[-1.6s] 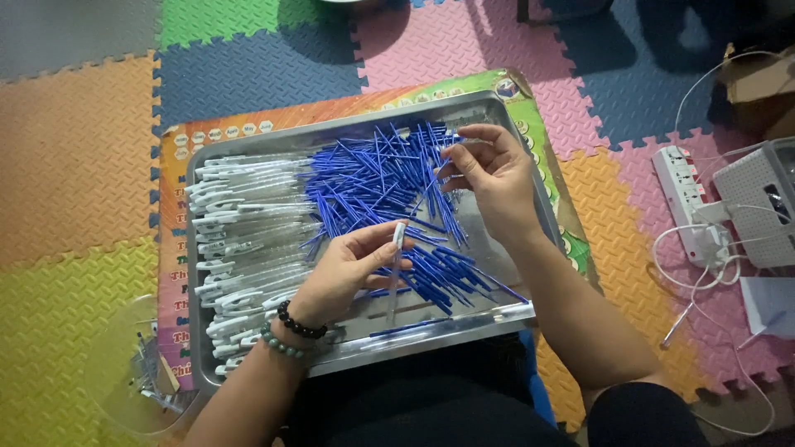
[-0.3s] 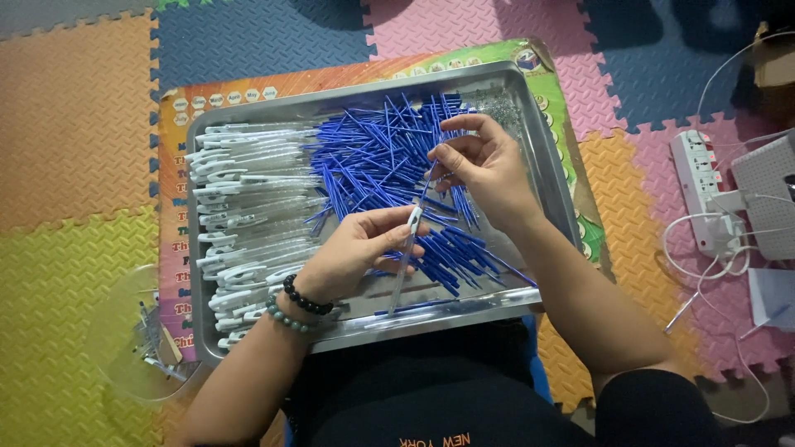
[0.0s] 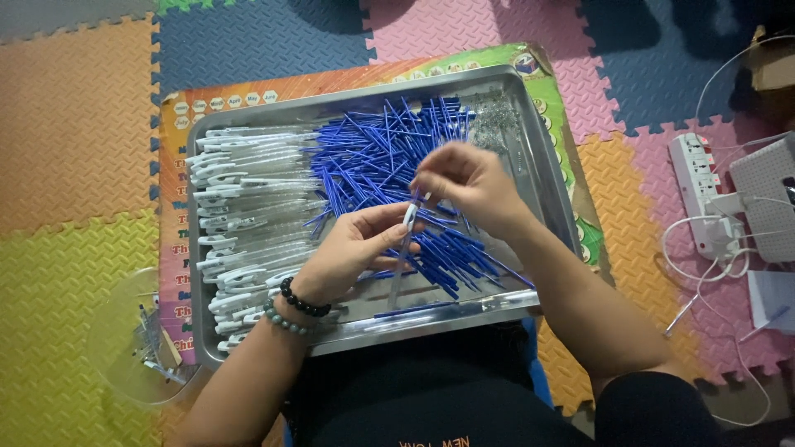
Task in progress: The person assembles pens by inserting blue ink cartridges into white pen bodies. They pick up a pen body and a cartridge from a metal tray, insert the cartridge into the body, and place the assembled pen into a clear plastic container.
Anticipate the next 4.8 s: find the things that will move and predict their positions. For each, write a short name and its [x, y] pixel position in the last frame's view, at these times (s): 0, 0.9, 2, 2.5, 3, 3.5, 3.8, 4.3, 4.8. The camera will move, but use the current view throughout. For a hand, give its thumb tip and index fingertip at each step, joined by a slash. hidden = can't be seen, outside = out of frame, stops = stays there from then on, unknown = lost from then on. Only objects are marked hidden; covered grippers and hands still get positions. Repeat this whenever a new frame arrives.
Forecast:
white and clear pen body: [402, 252] [392, 231] [397, 238] [396, 238] [400, 243] [403, 247] [405, 249] [404, 253] [403, 256]
blue ink cartridge: hidden [409, 197] [407, 199] [408, 199] [418, 184] [417, 191] [415, 200] [411, 215] [407, 235]
left hand: [406, 227]/[415, 201] [388, 210]/[387, 180] [399, 215]/[398, 188] [398, 217]/[395, 188] [406, 222]/[409, 193] [410, 228]/[419, 200] [411, 228]/[418, 207] stops
right hand: [416, 180]/[417, 167] [427, 201]/[424, 193] [401, 206]/[403, 168] [401, 208]/[404, 165] [424, 171]/[427, 142] [420, 179]/[420, 155] [416, 185]/[419, 163] [419, 190]/[416, 184] [411, 204]/[410, 203]

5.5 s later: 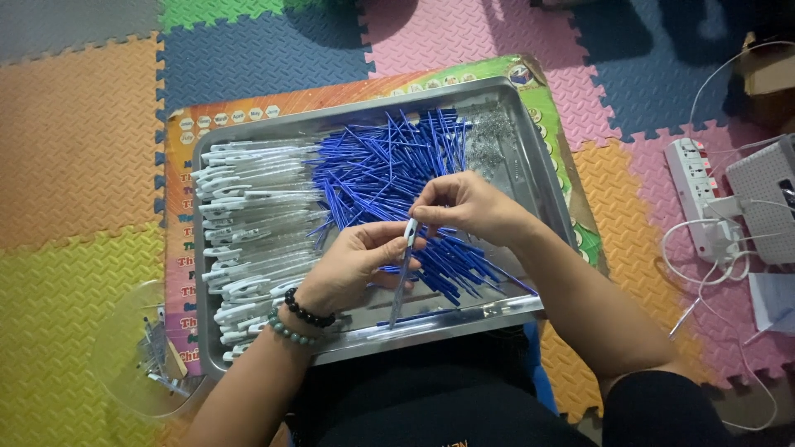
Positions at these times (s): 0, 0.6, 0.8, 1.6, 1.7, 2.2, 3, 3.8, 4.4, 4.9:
white and clear pen body: [402, 267] [403, 270] [402, 270] [389, 245] [389, 245] [392, 247] [361, 235] [136, 361] hidden hidden
blue ink cartridge: [406, 250] [407, 255] [406, 257] [388, 237] [387, 238] [391, 240] [359, 230] [136, 361] hidden hidden
left hand: [412, 241]/[423, 226] [415, 243]/[425, 229] [414, 244]/[424, 231] [383, 217]/[379, 181] [381, 217]/[378, 182] [384, 219]/[389, 194] [347, 214]/[344, 180] [131, 349]/[104, 356] [278, 325]/[283, 308] [280, 295]/[282, 274]
right hand: [409, 219]/[412, 218] [406, 216]/[416, 223] [409, 211]/[420, 221] [466, 174]/[468, 171] [471, 175]/[473, 174] [456, 201]/[461, 200] [453, 196]/[450, 190] [450, 222]/[456, 219] [453, 220]/[462, 221] [443, 209]/[432, 189]

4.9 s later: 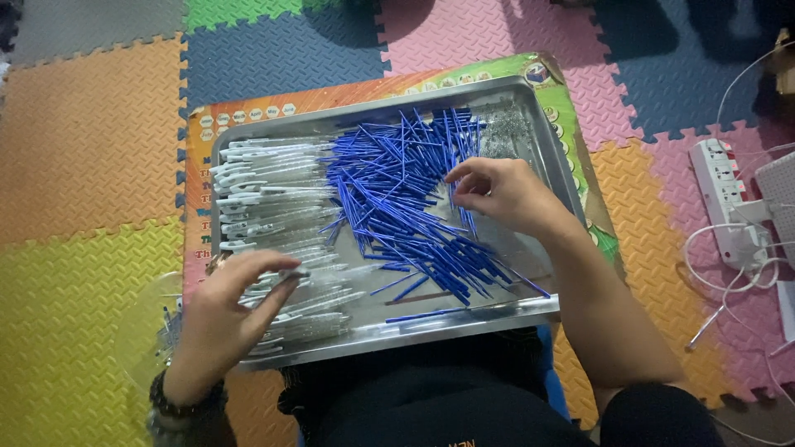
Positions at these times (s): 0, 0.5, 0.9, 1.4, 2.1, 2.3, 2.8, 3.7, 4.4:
white and clear pen body: [304, 272] [415, 234] [418, 232] [416, 230] [417, 232] [422, 236] [426, 241] [394, 207] [412, 228]
thin blue ink refill: hidden hidden hidden hidden [475, 176] [472, 165] [447, 179] hidden hidden
left hand: [296, 286]/[298, 265] [412, 200]/[416, 184] [428, 231]/[428, 192] [424, 228]/[425, 189] [420, 220]/[418, 176] [427, 226]/[428, 185] [431, 233]/[436, 192] [393, 199]/[383, 154] [418, 218]/[416, 180]
right hand: [457, 205]/[447, 185] [447, 170]/[451, 153] [436, 178]/[443, 168] [439, 174]/[436, 177] [475, 168]/[478, 164] [472, 144]/[479, 123] [459, 155]/[477, 106] [451, 217]/[455, 214] [461, 240]/[467, 235]

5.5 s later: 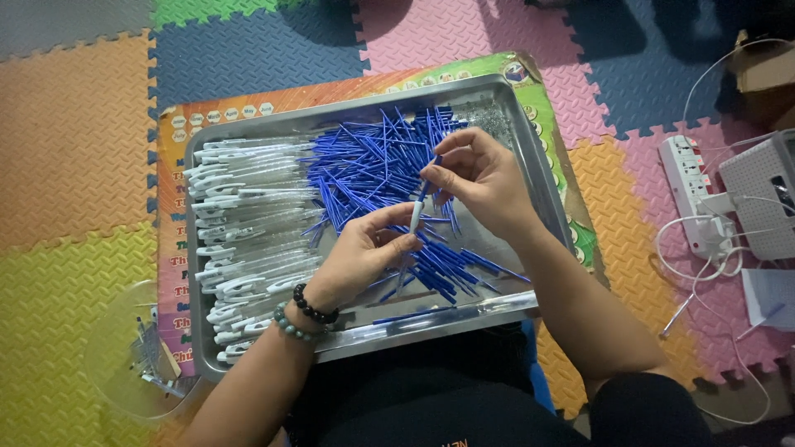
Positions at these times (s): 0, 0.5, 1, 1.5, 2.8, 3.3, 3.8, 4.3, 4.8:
white and clear pen body: [409, 243] [407, 246] [407, 246] [405, 245] [291, 216] [85, 362] hidden hidden hidden
white and clear pen body: hidden hidden hidden hidden hidden hidden hidden [257, 266] [338, 205]
blue ink cartridge: [427, 181] [424, 190] [425, 192] [421, 196] [291, 216] [85, 362] hidden hidden hidden
left hand: [419, 242]/[421, 203] [415, 240]/[422, 207] [417, 241]/[423, 206] [411, 237]/[420, 205] [300, 215]/[246, 138] [82, 353]/[41, 347] [145, 257]/[140, 250] [230, 292]/[252, 267] [314, 226]/[329, 207]
right hand: [429, 171]/[439, 151] [432, 172]/[428, 161] [431, 179]/[424, 167] [428, 182]/[420, 177] [439, 208]/[438, 211] [418, 234]/[422, 234] [426, 232]/[431, 229] [477, 185]/[479, 179] [476, 188]/[472, 174]

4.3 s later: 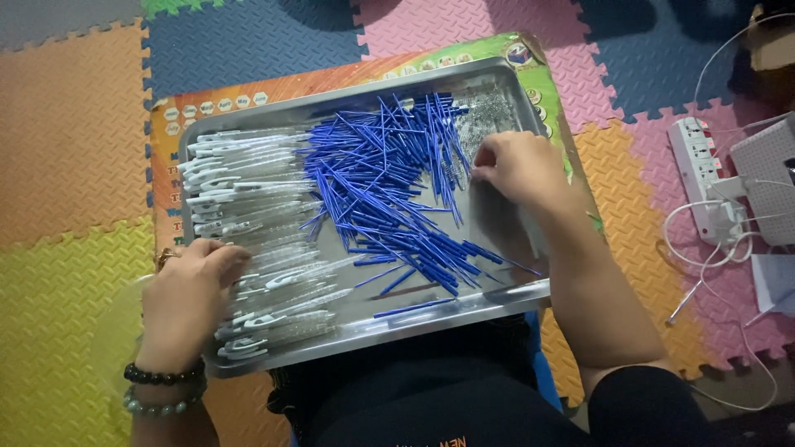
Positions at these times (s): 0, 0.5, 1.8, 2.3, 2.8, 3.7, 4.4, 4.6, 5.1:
white and clear pen body: [255, 258] [334, 195] [397, 225] [373, 215] [376, 216] [401, 243] [366, 214] [366, 213] [377, 218]
blue ink cartridge: hidden hidden hidden hidden hidden hidden hidden [414, 196] [400, 184]
left hand: [229, 285]/[250, 259] [309, 217]/[325, 197] [406, 220]/[404, 192] [370, 194]/[366, 153] [371, 195]/[365, 156] [401, 226]/[414, 193] [359, 192]/[355, 152] [356, 191]/[355, 155] [373, 198]/[373, 163]
right hand: [478, 172]/[480, 165] [476, 175]/[472, 160] [408, 188]/[411, 178] [416, 178]/[418, 173] [408, 201]/[411, 196] [421, 162]/[438, 101] [418, 193]/[419, 187] [423, 194]/[425, 188] [414, 189]/[409, 174]

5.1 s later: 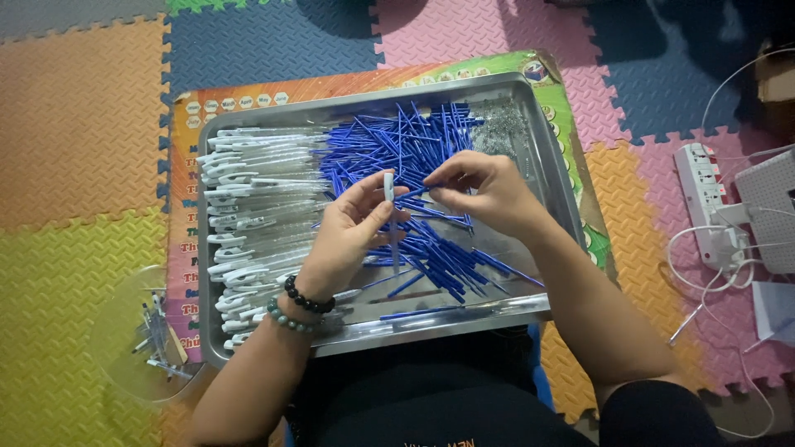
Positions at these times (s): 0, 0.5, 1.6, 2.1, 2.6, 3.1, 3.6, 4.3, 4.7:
white and clear pen body: [393, 222] [410, 243] [412, 253] [412, 250] [408, 251] [410, 254] [412, 257] [407, 248] [186, 224]
blue ink cartridge: [417, 191] [435, 184] [427, 199] [425, 203] [415, 227] [414, 239] [415, 244] [408, 241] [186, 224]
left hand: [390, 203]/[392, 169] [415, 231]/[425, 197] [419, 233]/[432, 207] [417, 230]/[433, 209] [416, 228]/[428, 206] [417, 229]/[432, 209] [418, 230]/[432, 211] [411, 228]/[419, 188] [196, 228]/[173, 183]
right hand: [430, 196]/[427, 182] [447, 169]/[445, 161] [434, 187]/[425, 180] [431, 183]/[427, 181] [424, 194]/[422, 194] [423, 195]/[417, 195] [426, 197]/[423, 198] [434, 179]/[426, 178] [432, 222]/[436, 223]

